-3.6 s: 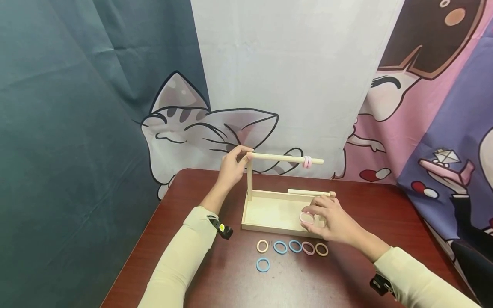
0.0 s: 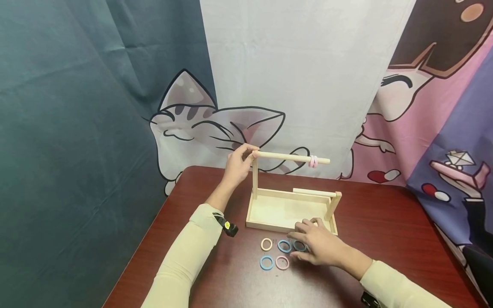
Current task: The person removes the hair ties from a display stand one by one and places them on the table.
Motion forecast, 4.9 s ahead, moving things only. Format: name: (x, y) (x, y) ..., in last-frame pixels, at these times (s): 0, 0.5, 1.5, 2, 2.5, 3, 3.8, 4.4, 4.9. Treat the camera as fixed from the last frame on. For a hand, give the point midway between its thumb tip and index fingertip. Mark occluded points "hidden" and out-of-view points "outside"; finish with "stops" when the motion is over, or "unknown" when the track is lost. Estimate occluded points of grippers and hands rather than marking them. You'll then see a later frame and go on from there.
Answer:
pink hair tie: (316, 162) (316, 162) (316, 162) (316, 162) (316, 162) (318, 161) (326, 161) (333, 165) (341, 174)
right hand: (289, 247) (306, 217) (328, 180) (325, 166) (315, 164) (315, 163) (323, 163) (331, 167) (339, 176)

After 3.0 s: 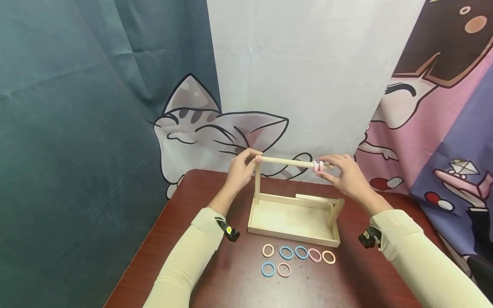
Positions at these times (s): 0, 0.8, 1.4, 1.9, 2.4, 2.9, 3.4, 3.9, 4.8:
pink hair tie: (321, 167) (329, 167) (337, 171) (344, 180) (343, 192) (340, 197) (337, 205) (332, 214) (328, 227)
right hand: (318, 169) (326, 169) (335, 173) (342, 182) (340, 193) (336, 200) (334, 208) (328, 216) (324, 229)

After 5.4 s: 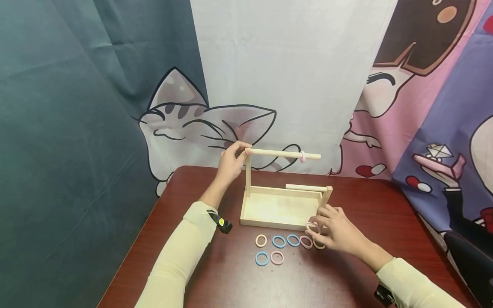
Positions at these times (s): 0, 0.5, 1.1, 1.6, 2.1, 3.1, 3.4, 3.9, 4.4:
pink hair tie: (313, 228) (308, 237) (303, 248) (297, 255) (294, 259) stops
right hand: (310, 230) (304, 242) (300, 252) (294, 259) (289, 262) (287, 261) (291, 252) (300, 226) (312, 197)

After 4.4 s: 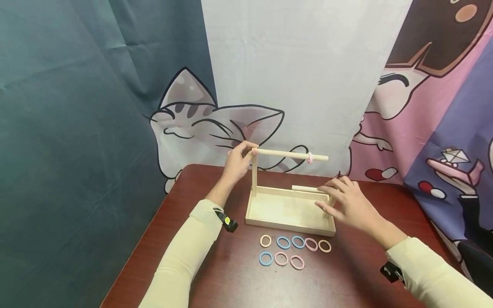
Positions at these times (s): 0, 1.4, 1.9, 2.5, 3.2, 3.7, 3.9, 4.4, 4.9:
pink hair tie: (310, 158) (310, 158) (310, 158) (309, 159) (314, 158) (321, 158) (324, 158) (329, 159) (337, 164)
right hand: (318, 199) (328, 164) (318, 159) (308, 159) (310, 158) (318, 159) (321, 160) (327, 160) (334, 163)

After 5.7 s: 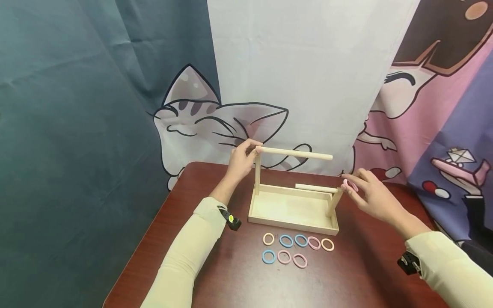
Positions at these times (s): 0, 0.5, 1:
pink hair tie: (349, 186) (337, 208) (320, 240)
right hand: (344, 184) (332, 206) (314, 242)

